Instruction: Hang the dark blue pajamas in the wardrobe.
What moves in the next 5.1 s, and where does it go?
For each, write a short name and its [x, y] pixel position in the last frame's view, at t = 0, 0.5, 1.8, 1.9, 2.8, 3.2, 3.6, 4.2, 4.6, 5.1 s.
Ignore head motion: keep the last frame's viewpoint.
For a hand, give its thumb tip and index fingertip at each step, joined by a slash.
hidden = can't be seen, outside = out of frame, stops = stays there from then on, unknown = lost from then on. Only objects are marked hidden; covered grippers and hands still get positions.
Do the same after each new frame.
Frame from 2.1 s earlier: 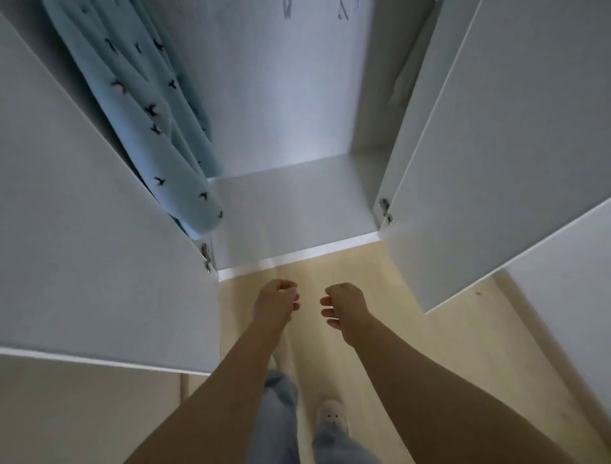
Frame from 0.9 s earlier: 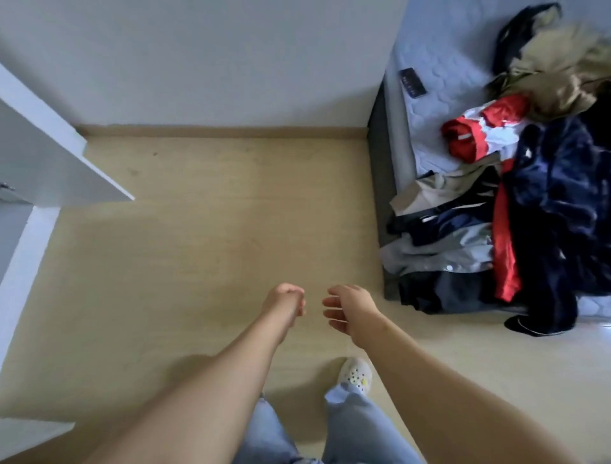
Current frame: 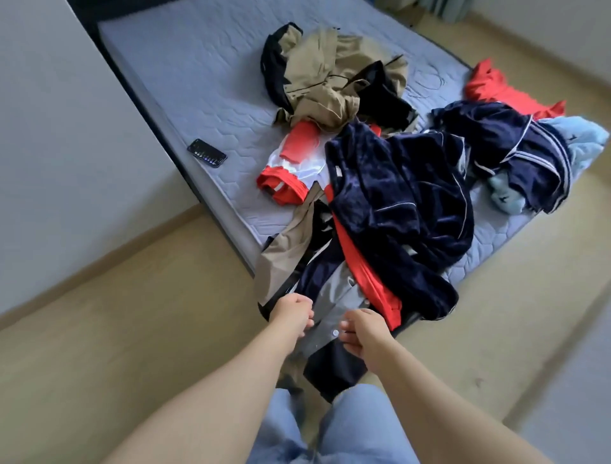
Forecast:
dark blue pajama top: [401, 206] [401, 206] [377, 216] [366, 230] [357, 247] [347, 235] [314, 248] [259, 329] outside hidden
left hand: [305, 303]/[313, 303] [366, 237]/[373, 236] [307, 288]/[314, 276] [290, 308]/[295, 296] [283, 271]/[288, 277] [280, 245]/[275, 238] [223, 201]/[221, 182] [67, 295]/[29, 260] unknown
right hand: [347, 321]/[347, 316] [403, 262]/[402, 259] [350, 249]/[347, 242] [338, 265]/[334, 260] [325, 274]/[323, 273] [302, 243]/[305, 240] [250, 213]/[257, 195] [165, 293]/[142, 287] outside unknown

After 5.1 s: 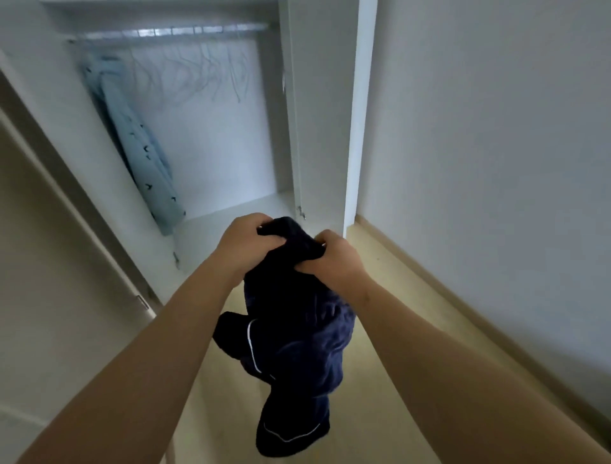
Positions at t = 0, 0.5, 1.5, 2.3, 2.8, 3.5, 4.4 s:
dark blue pajama top: [291, 330] [263, 236] [277, 187] [189, 163] [180, 145] [157, 118] [137, 118]
peach clothes hanger: hidden [139, 73] [139, 73] [139, 73] [139, 73] [139, 73] [124, 74]
left hand: [283, 236]/[284, 230] [250, 168]/[248, 165] [244, 146]/[241, 147] [134, 119]/[129, 119] [136, 100]/[134, 107] [112, 81]/[113, 86] [103, 82]/[102, 89]
right hand: [295, 262]/[309, 244] [257, 184]/[269, 181] [252, 157]/[259, 151] [223, 138]/[221, 140] [190, 118]/[187, 115] [140, 83]/[136, 82] [123, 81]/[122, 80]

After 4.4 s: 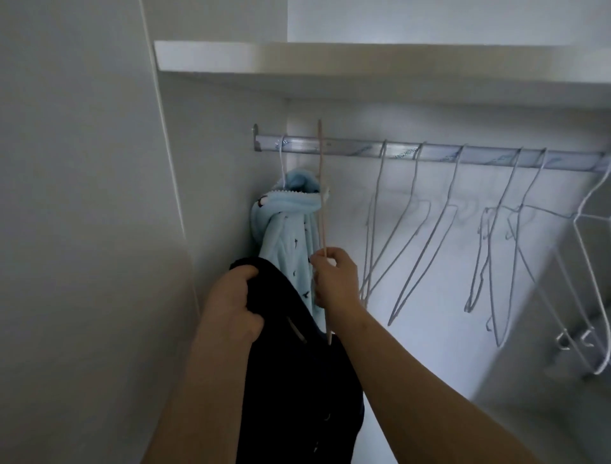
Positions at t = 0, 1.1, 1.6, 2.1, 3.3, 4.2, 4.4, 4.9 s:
dark blue pajama top: [296, 378] outside outside outside outside outside outside outside
peach clothes hanger: [324, 230] outside outside outside outside outside outside outside
left hand: [265, 267]/[261, 265] outside outside [348, 456]/[361, 460] outside outside outside outside
right hand: [313, 257]/[312, 258] outside outside outside outside outside outside outside

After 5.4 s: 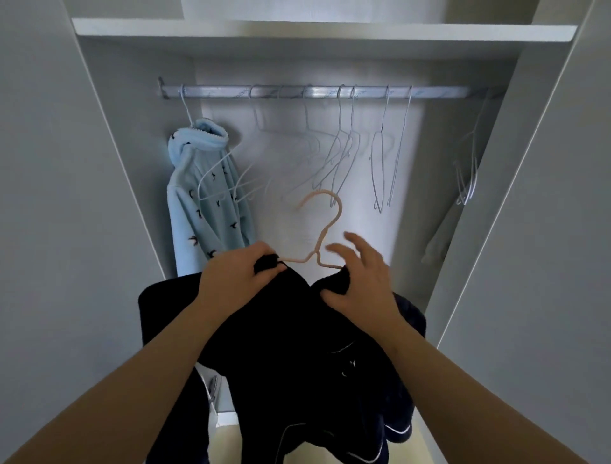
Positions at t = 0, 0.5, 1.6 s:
dark blue pajama top: [296, 364] [293, 370] [281, 379]
peach clothes hanger: [317, 260] [320, 271] [301, 275]
left hand: [282, 260]/[274, 254] [254, 282]/[234, 275] [272, 258]/[270, 258]
right hand: [323, 290]/[323, 250] [354, 291]/[361, 293] [332, 266]/[353, 293]

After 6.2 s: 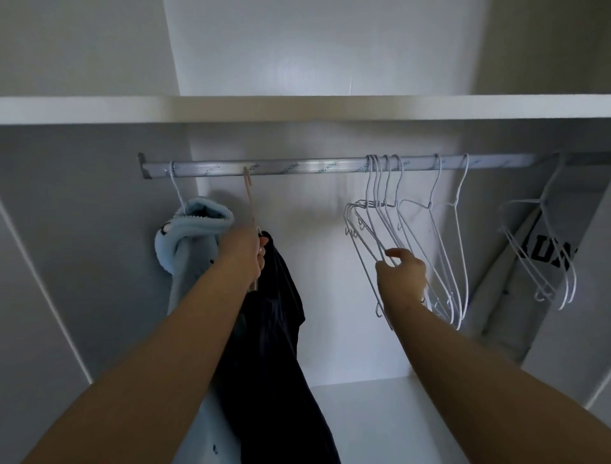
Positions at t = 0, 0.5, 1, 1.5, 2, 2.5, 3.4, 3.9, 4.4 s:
dark blue pajama top: hidden hidden [235, 320] [244, 359] [244, 356] [244, 356] hidden hidden hidden
peach clothes hanger: hidden hidden [211, 207] [208, 228] [216, 244] [216, 244] hidden hidden hidden
bunch of white wire hangers: [387, 234] [370, 237] [370, 237] [370, 237] [370, 237] [370, 237] hidden hidden hidden
right hand: [384, 264]/[386, 250] [300, 226]/[299, 219] [270, 244]/[265, 243] [270, 292]/[266, 293] outside outside unknown

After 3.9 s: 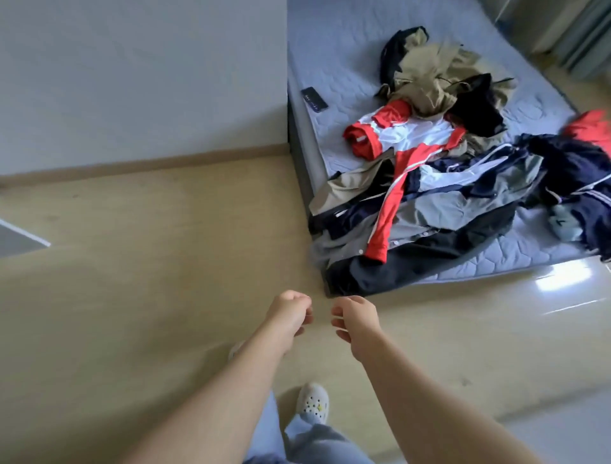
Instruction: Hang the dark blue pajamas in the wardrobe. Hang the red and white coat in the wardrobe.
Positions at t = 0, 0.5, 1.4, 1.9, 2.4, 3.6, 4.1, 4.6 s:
red and white jacket: [406, 142] [406, 142] [395, 152] [397, 158] [390, 193] [379, 233] [383, 231] [378, 219]
left hand: [307, 300]/[312, 300] [363, 205]/[370, 204] [411, 180]/[406, 175] [421, 191]/[424, 186] [401, 177]/[397, 184] [378, 204]/[370, 201] [379, 207]/[374, 201] [369, 209]/[366, 203]
right hand: [339, 306]/[335, 304] [394, 225]/[394, 219] [447, 196]/[447, 193] [440, 184]/[435, 186] [411, 213]/[401, 211] [455, 223]/[455, 223] [430, 228]/[431, 228] [411, 199]/[415, 199]

